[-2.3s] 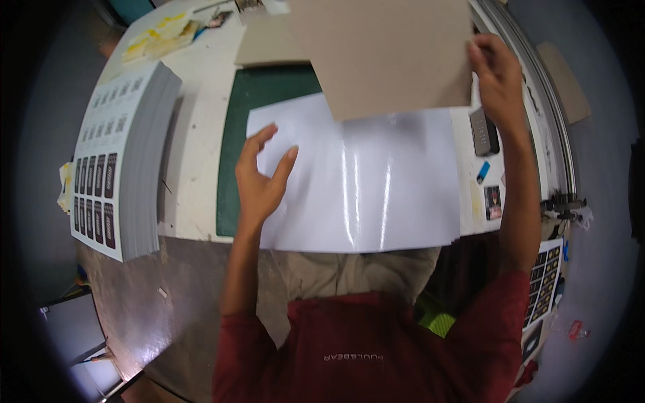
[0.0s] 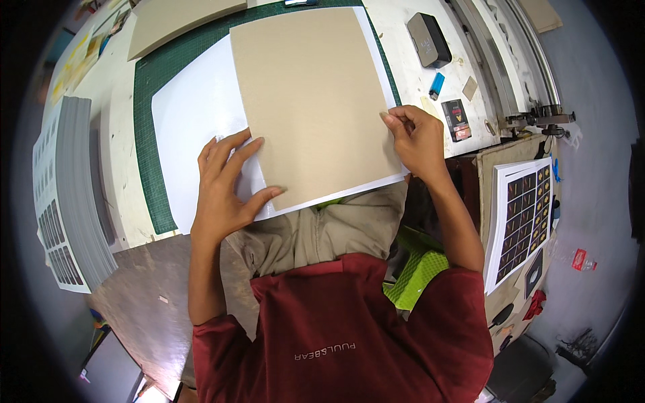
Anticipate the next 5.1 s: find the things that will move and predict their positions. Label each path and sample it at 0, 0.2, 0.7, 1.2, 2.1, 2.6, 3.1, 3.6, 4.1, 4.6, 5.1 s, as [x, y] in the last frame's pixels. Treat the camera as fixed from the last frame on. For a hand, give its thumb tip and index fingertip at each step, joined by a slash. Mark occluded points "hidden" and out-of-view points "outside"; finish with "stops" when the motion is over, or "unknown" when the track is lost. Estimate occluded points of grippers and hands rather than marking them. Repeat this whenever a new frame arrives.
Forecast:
black and gold printed sheet with white back: [242, 121] [242, 121] [242, 121] [242, 121] [312, 98] [312, 104] [311, 92] stops
black and gold printed sheet with white back: [522, 220] [522, 220] [522, 220] [522, 220] [522, 220] [522, 220] [522, 220] [507, 213] [519, 228] [589, 133] [546, 50]
left hand: [279, 192]/[259, 142] [278, 191]/[259, 142] [279, 190]/[263, 133] [279, 206]/[253, 155] [324, 125]/[276, 65] [344, 62]/[299, 22] [399, 178]/[400, 126] [393, 188]/[394, 136] [375, 183]/[384, 137] [502, 98]/[514, 80] [522, 46]/[507, 46]
right hand: [388, 116]/[392, 119] [387, 116]/[391, 119] [387, 119]/[391, 115] [336, 148]/[334, 123] [466, 111]/[471, 96] [363, 177]/[371, 153] [412, 184]/[419, 177] [524, 237]/[522, 256] [539, 261]/[543, 266] [615, 179]/[614, 176] [572, 74]/[569, 75]

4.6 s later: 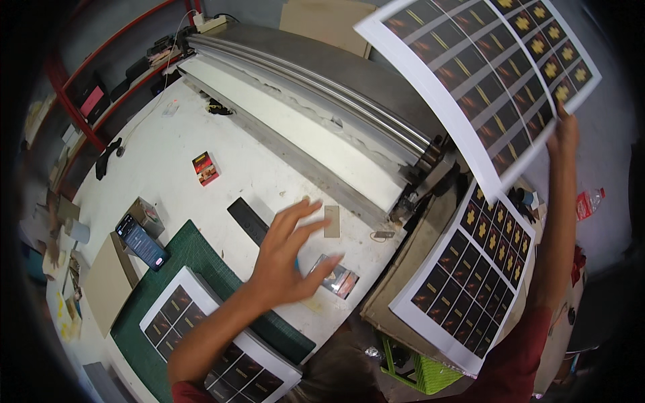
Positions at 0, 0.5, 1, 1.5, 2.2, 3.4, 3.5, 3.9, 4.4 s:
black and gold printed sheet with white back: [494, 86] [379, 70] [268, 147] [99, 290] [196, 370] [185, 384] stops
tan cardboard sheet: [109, 282] [109, 282] [109, 282] [109, 282] [109, 282] [98, 299] [92, 299] [144, 361] [200, 355]
left hand: [332, 257]/[329, 221] [335, 123]/[330, 133] [217, 208]/[216, 198] unknown
right hand: [557, 99]/[553, 95] [424, 57]/[424, 59] [365, 181]/[357, 145] [176, 341]/[124, 336] [169, 308]/[160, 294] [80, 291]/[78, 276] [72, 292]/[67, 279] [148, 362]/[131, 374] [246, 353]/[238, 317]

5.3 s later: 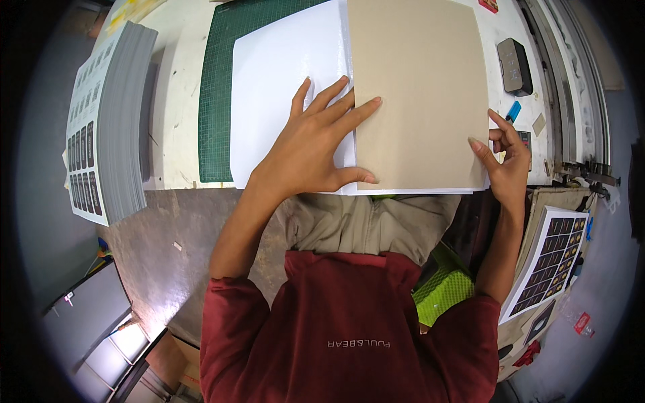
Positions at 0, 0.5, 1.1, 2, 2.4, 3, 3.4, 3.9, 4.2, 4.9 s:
black and gold printed sheet with white back: [338, 81] [338, 81] [338, 81] [338, 81] [338, 81] [337, 98] [418, 90] [442, 85] [419, 91] [423, 96]
left hand: [371, 181]/[379, 99] [364, 182]/[375, 101] [363, 181]/[372, 101] [371, 181]/[377, 115] [338, 209]/[318, 161] [363, 96]/[316, 50] [408, 128]/[383, 55] [476, 74]/[457, 22] [463, 125]/[450, 67] [459, 97]/[438, 44]
right hand: [471, 143]/[487, 111] [466, 143]/[484, 117] [465, 145]/[480, 126] [461, 148]/[469, 130] [425, 149]/[429, 120] [432, 145]/[438, 122] [485, 181]/[496, 155] [440, 180]/[454, 160] [439, 190]/[447, 168] [444, 134]/[454, 103]

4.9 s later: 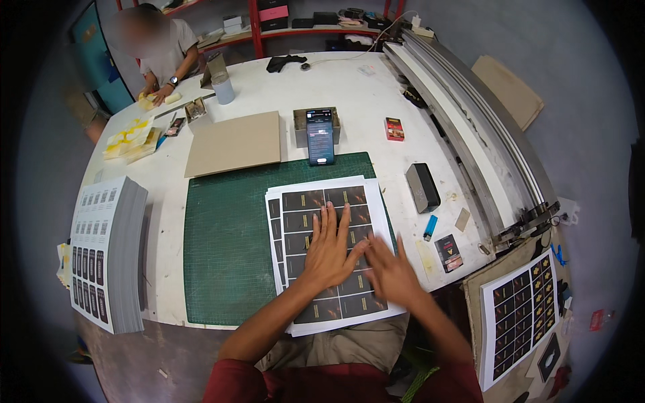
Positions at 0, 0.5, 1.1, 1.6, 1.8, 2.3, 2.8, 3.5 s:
black and gold printed sheet with white back: [521, 314] [522, 316] [516, 324] [581, 297] [603, 207] [542, 139] [488, 150] [312, 188]
left hand: [365, 243]/[343, 206] [379, 242]/[360, 201] [380, 213]/[360, 175] [389, 212]/[407, 173] [436, 210]/[456, 174] [501, 160]/[488, 163] [455, 151]/[448, 150] [218, 227]/[177, 171]
right hand: [367, 272]/[369, 246] [539, 322]/[545, 331] [533, 341]/[542, 351] unknown

